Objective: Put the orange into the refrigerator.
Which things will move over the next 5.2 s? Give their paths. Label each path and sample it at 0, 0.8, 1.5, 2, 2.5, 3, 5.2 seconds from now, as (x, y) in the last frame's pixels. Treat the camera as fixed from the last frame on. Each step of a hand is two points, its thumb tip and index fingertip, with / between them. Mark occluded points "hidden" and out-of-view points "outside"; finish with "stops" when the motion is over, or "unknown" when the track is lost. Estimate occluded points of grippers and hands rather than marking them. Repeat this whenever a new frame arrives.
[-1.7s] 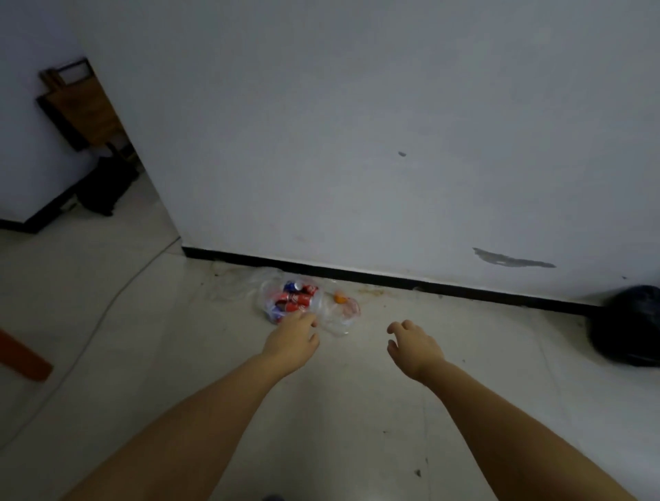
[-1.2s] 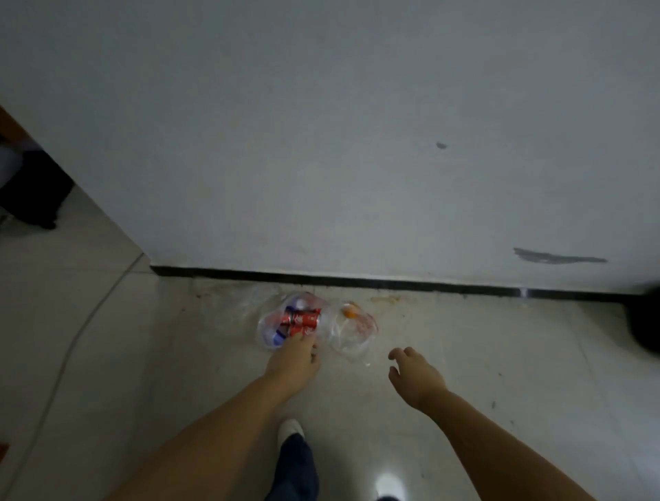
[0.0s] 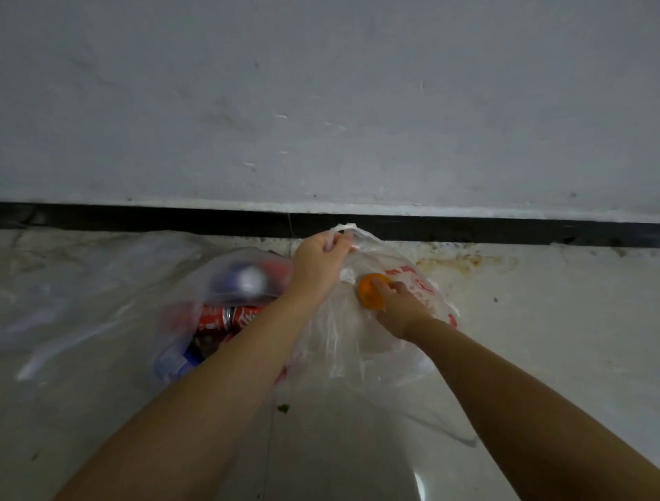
orange: (373, 290) (456, 339) hidden hidden hidden hidden hidden
small clear plastic bag with red print: (384, 308) (398, 309) (415, 367) stops
left hand: (347, 234)/(341, 254) (404, 273)/(375, 250) unknown
right hand: (370, 305)/(371, 277) (455, 350)/(463, 302) unknown

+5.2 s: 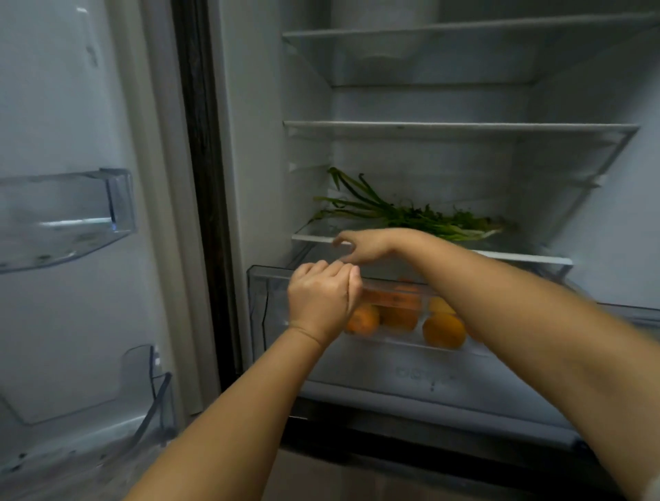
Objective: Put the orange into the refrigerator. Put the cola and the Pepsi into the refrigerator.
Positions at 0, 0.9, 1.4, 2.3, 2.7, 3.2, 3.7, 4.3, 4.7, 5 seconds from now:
clear refrigerator drawer: (443, 336) (426, 314) (418, 294) (429, 284) (429, 284) (429, 284) hidden hidden hidden hidden
left hand: (348, 257)/(342, 278) (379, 275)/(361, 257) (377, 260)/(367, 251) (364, 354)/(357, 327) (303, 487)/(286, 478) outside unknown
right hand: (335, 263)/(333, 242) (459, 283)/(465, 261) (446, 260)/(449, 249) (439, 363)/(438, 334) outside/(398, 458) outside unknown

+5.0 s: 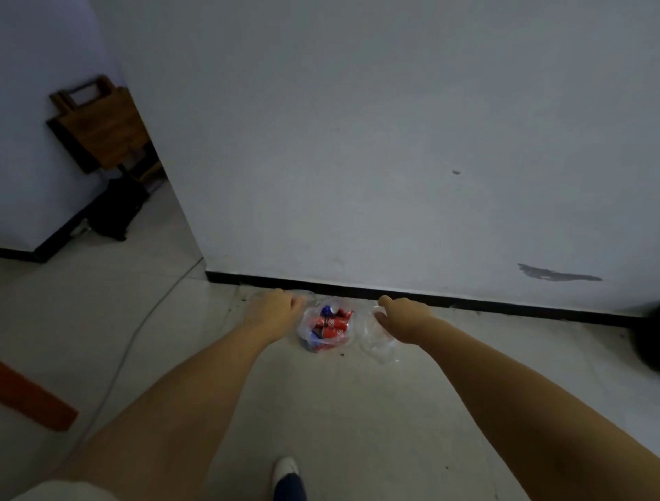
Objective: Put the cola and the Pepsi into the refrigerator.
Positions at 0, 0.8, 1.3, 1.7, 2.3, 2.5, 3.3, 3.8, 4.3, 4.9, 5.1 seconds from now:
red cola can: (330, 333) (330, 333) (330, 333) (337, 336) (333, 335) (328, 334) (340, 241) (377, 198) (495, 240) hidden hidden
red cola can: (337, 324) (337, 324) (337, 324) (335, 323) (342, 328) (344, 330) (373, 249) (424, 224) (552, 295) hidden hidden
left hand: (299, 294)/(296, 307) (333, 294)/(330, 304) (327, 329)/(329, 328) (339, 337)/(336, 329) (332, 330)/(332, 326) (329, 336)/(319, 323) (351, 249)/(341, 245) (381, 212)/(372, 199) (497, 264)/(487, 235) unknown
right hand: (375, 309)/(381, 299) (356, 298)/(357, 298) (343, 326)/(342, 328) (333, 318)/(335, 320) unknown

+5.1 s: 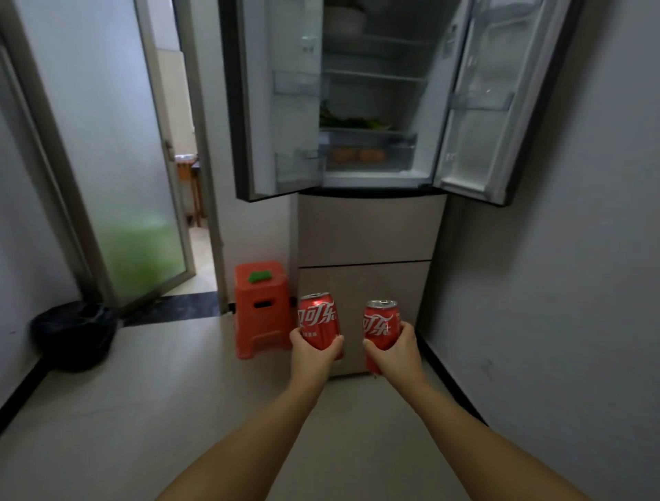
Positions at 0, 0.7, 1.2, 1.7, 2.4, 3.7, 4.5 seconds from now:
red cola can: (319, 323) (346, 171) (319, 120) (299, 125) (303, 159) (316, 157) hidden
red cola can: (382, 334) (380, 180) (342, 121) (326, 121) (325, 152) (334, 152) hidden
left hand: (343, 338)/(310, 324) (360, 180)/(339, 171) (328, 128)/(310, 119) (308, 131)/(286, 120) (309, 156)/(289, 140) (227, 226)/(208, 219) outside
right hand: (363, 342)/(391, 321) (367, 182)/(387, 175) (331, 123)/(343, 119) (312, 126)/(316, 114) (308, 153)/(314, 141) (237, 216)/(226, 210) outside

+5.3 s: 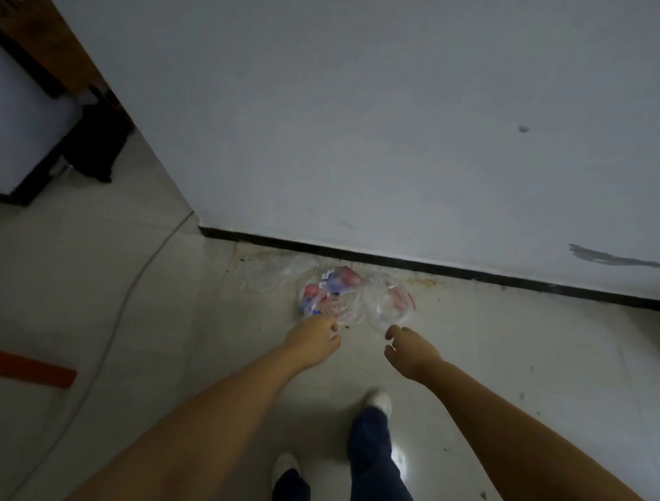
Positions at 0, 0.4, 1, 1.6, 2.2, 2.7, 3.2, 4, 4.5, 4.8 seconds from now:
red cola can: (312, 292) (312, 292) (317, 295) (321, 296) (324, 305) (324, 299) (324, 302) (344, 277) (453, 273) outside
red cola can: (351, 278) (351, 278) (351, 278) (349, 278) (355, 280) (348, 272) (352, 279) (390, 295) (492, 334) outside
left hand: (337, 335)/(333, 330) (349, 317)/(347, 321) (322, 299)/(324, 302) (325, 290)/(323, 294) (329, 291)/(326, 293) (335, 295)/(324, 293) (331, 294)/(327, 296) (360, 268)/(345, 264) (473, 280)/(462, 249) outside
right hand: (386, 345)/(387, 334) (365, 308)/(364, 305) (344, 285)/(347, 280) (349, 291)/(352, 291) (345, 284)/(352, 280) (342, 280)/(346, 281) (341, 282)/(350, 278) (382, 279)/(399, 279) (489, 313)/(522, 327) outside

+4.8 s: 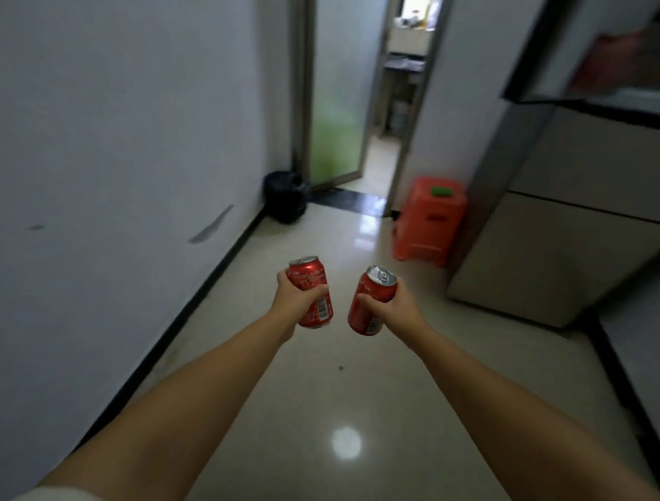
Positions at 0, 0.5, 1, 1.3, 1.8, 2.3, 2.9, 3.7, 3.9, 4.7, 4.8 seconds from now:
red cola can: (309, 292) outside outside outside outside outside outside outside outside stops
red cola can: (372, 301) outside outside outside outside outside outside outside outside stops
left hand: (328, 288)/(300, 271) outside/(648, 266) outside outside outside outside outside outside outside (655, 77)/(644, 60) (643, 127)/(628, 113)
right hand: (358, 297)/(377, 281) outside outside outside outside outside outside outside outside outside/(653, 54) (653, 101)/(633, 90)

